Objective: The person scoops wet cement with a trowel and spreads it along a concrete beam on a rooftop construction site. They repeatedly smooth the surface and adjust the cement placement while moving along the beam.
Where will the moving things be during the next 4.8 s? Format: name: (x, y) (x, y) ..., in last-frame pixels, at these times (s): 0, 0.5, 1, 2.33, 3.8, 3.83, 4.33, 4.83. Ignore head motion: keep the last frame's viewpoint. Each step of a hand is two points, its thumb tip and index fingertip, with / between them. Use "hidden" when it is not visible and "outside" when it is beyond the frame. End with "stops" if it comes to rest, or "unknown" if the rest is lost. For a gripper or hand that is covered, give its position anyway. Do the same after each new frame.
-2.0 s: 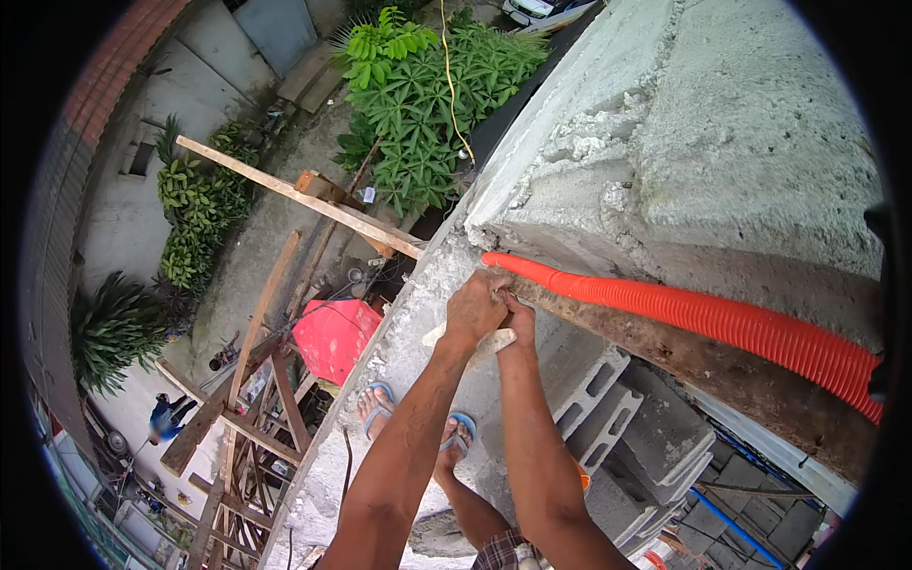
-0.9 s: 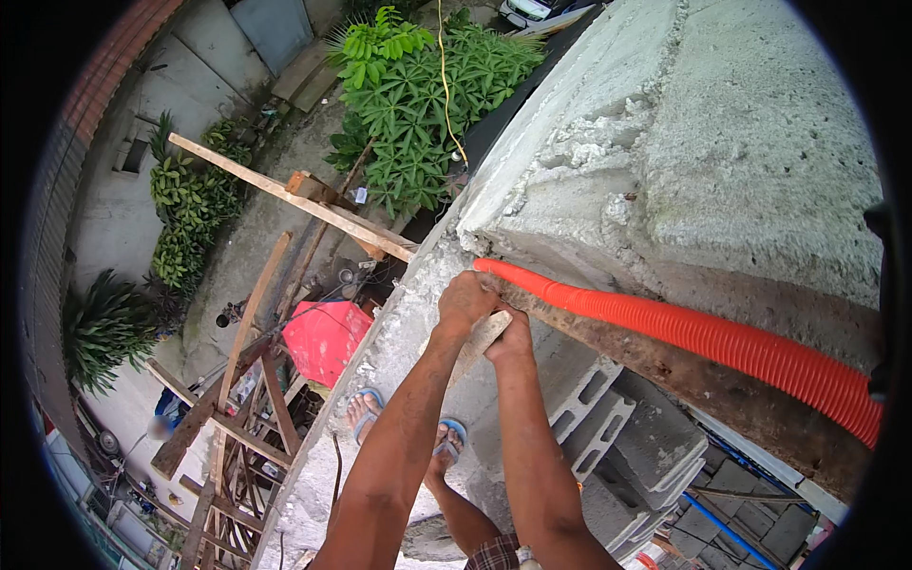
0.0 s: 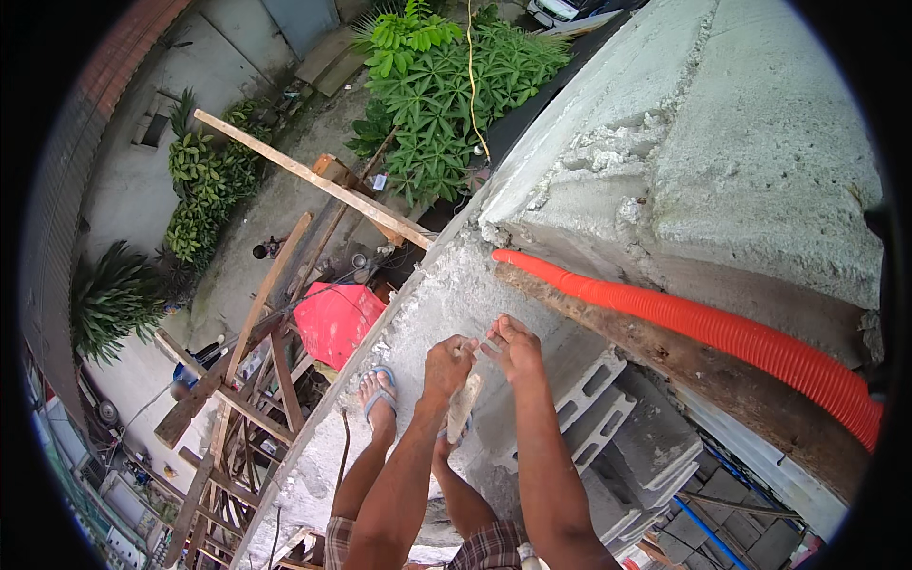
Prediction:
H-shaped wooden string winder: (462, 403) (474, 416) (430, 413) (367, 568) (386, 548) (383, 551) outside outside
thin nylon string line: (482, 341) (493, 372) (466, 403) (423, 547) hidden hidden hidden hidden
left hand: (479, 345)/(475, 349) (510, 395)/(480, 368) (379, 397)/(379, 391) outside/(407, 565) outside outside outside outside
right hand: (502, 318)/(497, 316) (502, 331)/(498, 330) (493, 385)/(490, 382) (421, 526)/(428, 507) outside/(437, 559) outside/(432, 560) outside outside

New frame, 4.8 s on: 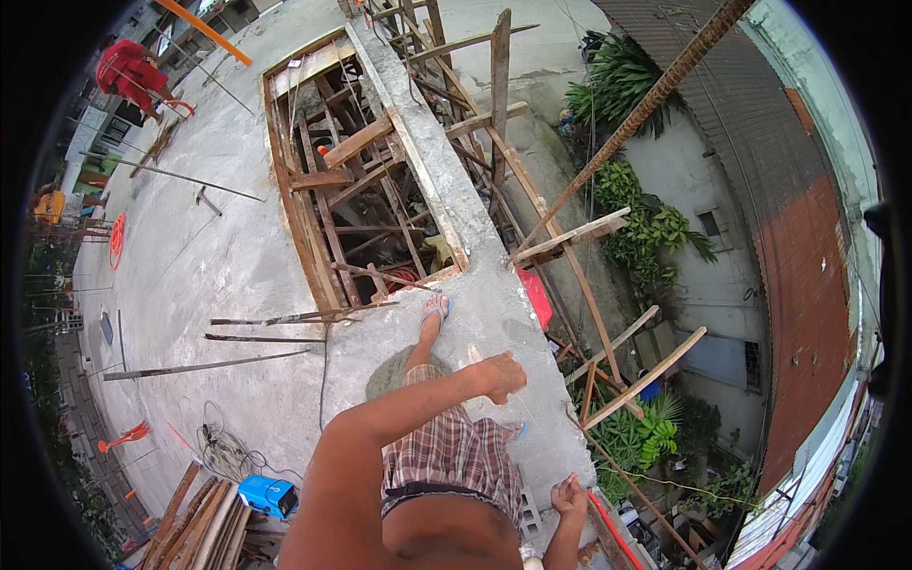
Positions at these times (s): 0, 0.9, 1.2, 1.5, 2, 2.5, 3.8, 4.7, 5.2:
H-shaped wooden string winder: (476, 358) (477, 289) (463, 260) (445, 263) (363, 170) (407, 107) (380, 121) (393, 75) (370, 28)
thin nylon string line: hidden hidden hidden hidden hidden (425, 122) (405, 119) hidden hidden
left hand: (499, 403)/(508, 393) (474, 306)/(478, 300) (462, 277)/(460, 266) (453, 254)/(448, 240) (387, 176)/(386, 159) (413, 124)/(416, 113) (376, 134)/(370, 120) (387, 300)/(392, 301) (275, 259)/(274, 267)
right hand: (577, 476)/(575, 474) (587, 463)/(587, 460) (588, 463)/(587, 460) (585, 458)/(584, 456) (573, 378)/(568, 376) (422, 131)/(428, 137) (416, 104)/(414, 117) (408, 64)/(410, 68) (382, 42)/(381, 46)

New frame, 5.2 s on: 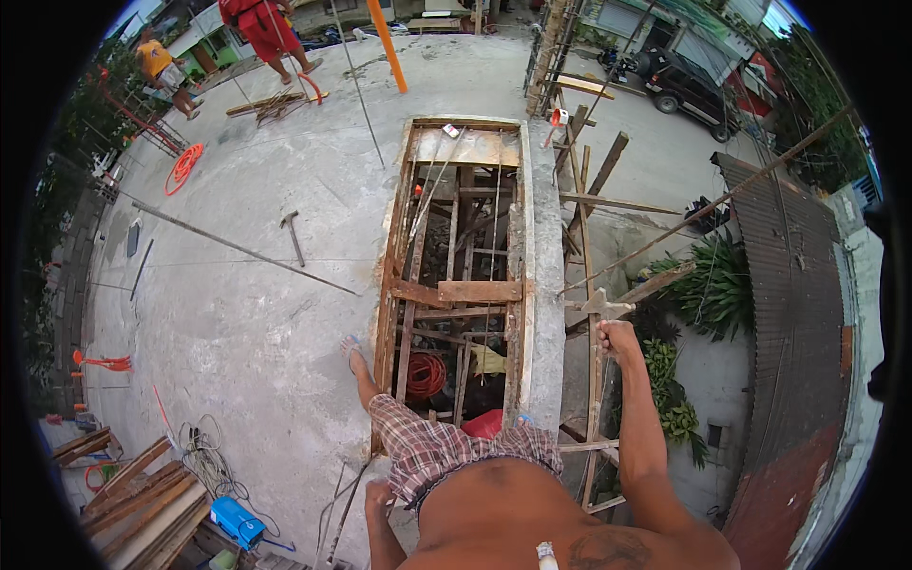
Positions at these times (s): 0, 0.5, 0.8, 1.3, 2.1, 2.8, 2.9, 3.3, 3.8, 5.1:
H-shaped wooden string winder: (604, 305) (533, 304) (518, 245) (447, 188) (525, 28) (508, 54) (506, 56) (502, 63) (509, 72) (509, 72)
thin nylon string line: hidden hidden hidden hidden hidden hidden hidden (519, 86) (527, 109) (530, 98)
left hand: (390, 481)/(383, 477) (280, 284)/(278, 276) (270, 285)/(264, 289) (275, 288)/(276, 294) (294, 124)/(291, 132) outside (502, 4)/(500, 7) (514, 69)/(513, 70) (518, 101)/(526, 102) (529, 95)/(529, 97)
right hand: (601, 322)/(598, 330) (567, 308)/(564, 319) (549, 266)/(546, 278) (544, 167)/(539, 173) (536, 27)/(535, 29) outside (517, 11)/(519, 13) (521, 98)/(521, 100) (522, 111)/(523, 110) (530, 100)/(530, 102)

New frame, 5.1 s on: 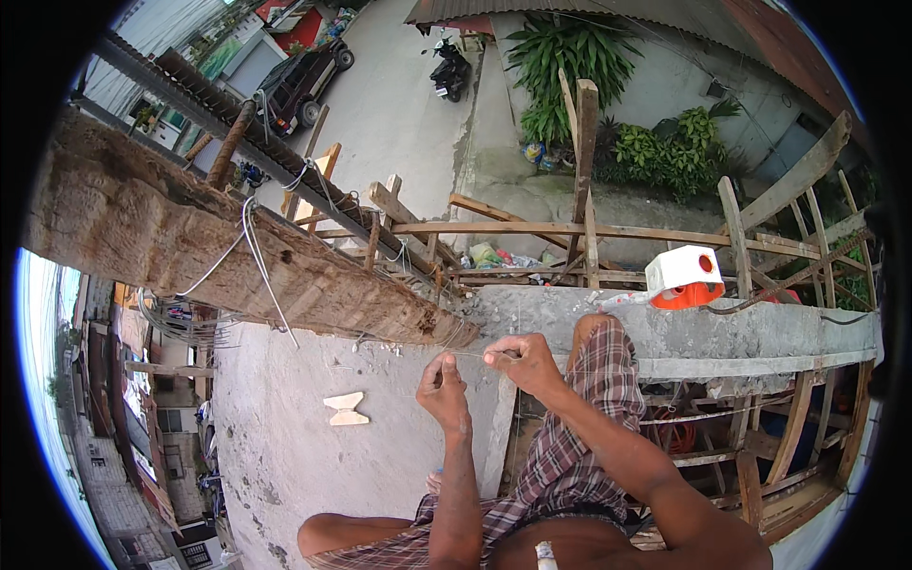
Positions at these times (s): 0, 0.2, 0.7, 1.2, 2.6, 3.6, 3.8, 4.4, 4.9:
thin nylon string line: (469, 355) (485, 351) (503, 360) (492, 363) (512, 350) (524, 351) (519, 344) (532, 344) (531, 343)
left hand: (454, 357)/(455, 355) (477, 357)/(477, 351) (499, 368)/(499, 349) (477, 368)/(477, 360) (499, 344)/(508, 343) (513, 357)/(519, 343) (505, 356)/(505, 348) (519, 354)/(516, 349) (524, 342)/(520, 336)
right hand: (486, 360)/(487, 358) (492, 354)/(495, 353) (503, 362)/(502, 360) (510, 361)/(509, 360) (516, 357)/(514, 357) (523, 347)/(521, 346) (528, 337)/(528, 336) (538, 328)/(539, 332) (533, 339)/(531, 338)

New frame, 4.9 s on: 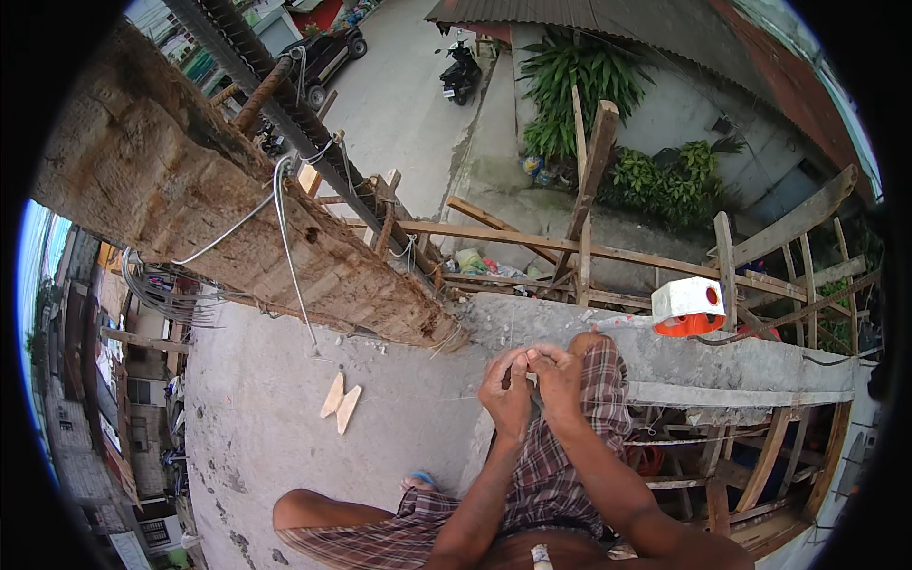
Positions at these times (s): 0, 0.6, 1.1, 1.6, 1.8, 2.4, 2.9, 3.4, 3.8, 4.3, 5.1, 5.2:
thin nylon string line: (527, 355) (529, 348) (517, 349) (486, 328) (472, 313) (452, 330) (457, 334) (456, 334) (460, 359) (457, 353) (466, 351) (466, 351)
left hand: (521, 354)/(517, 348) (521, 352)/(524, 346) (511, 343)/(515, 342) (478, 327)/(485, 333) (472, 331)/(478, 328) (463, 335)/(471, 335) (475, 346)/(480, 340) (481, 355)/(483, 357) (459, 384)/(464, 385) (462, 379)/(471, 379) (472, 378)/(479, 378) (471, 378)/(477, 378)
right hand: (529, 351)/(527, 350) (532, 344)/(531, 343) (522, 352)/(519, 354) (494, 325)/(491, 327) (479, 299)/(476, 295) (457, 315)/(453, 305) (468, 321)/(461, 317) (468, 326)/(464, 318) (462, 342)/(460, 307) (447, 327)/(445, 299) stops

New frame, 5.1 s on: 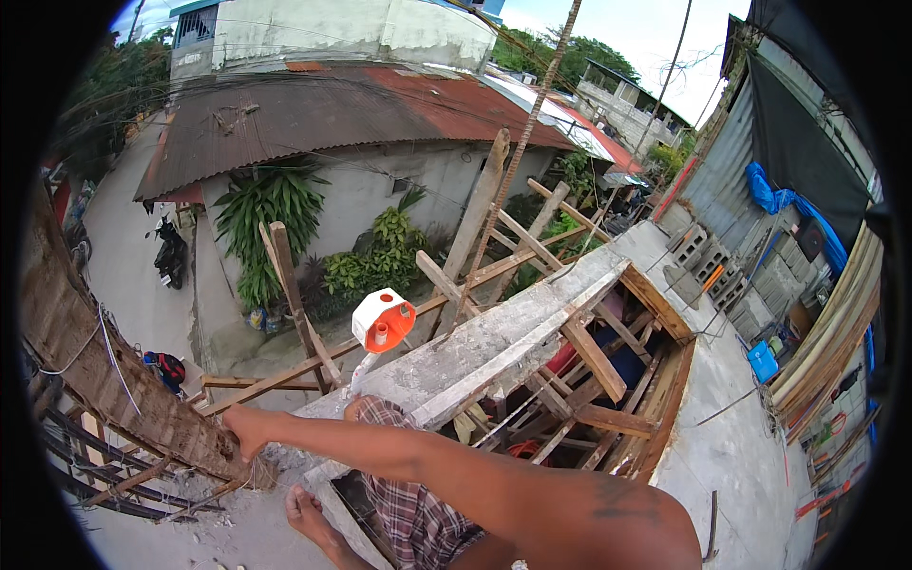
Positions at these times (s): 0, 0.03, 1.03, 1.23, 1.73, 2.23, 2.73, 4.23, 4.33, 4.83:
thin nylon string line: (278, 470) (278, 471) (288, 478) (284, 475) (254, 470) hidden hidden hidden hidden hidden
left hand: (299, 488)/(305, 486) (299, 489)/(304, 486) (312, 493)/(312, 488) (314, 493)/(309, 489) (264, 546)/(256, 551) outside outside (169, 521)/(177, 532) (177, 452)/(188, 469) (683, 402)/(662, 423)
right hand: (246, 454)/(241, 437) (246, 455)/(240, 438) (255, 455)/(229, 428) (254, 448)/(227, 426) (253, 459)/(242, 440) (562, 381)/(558, 367) (687, 514)/(685, 515) unknown

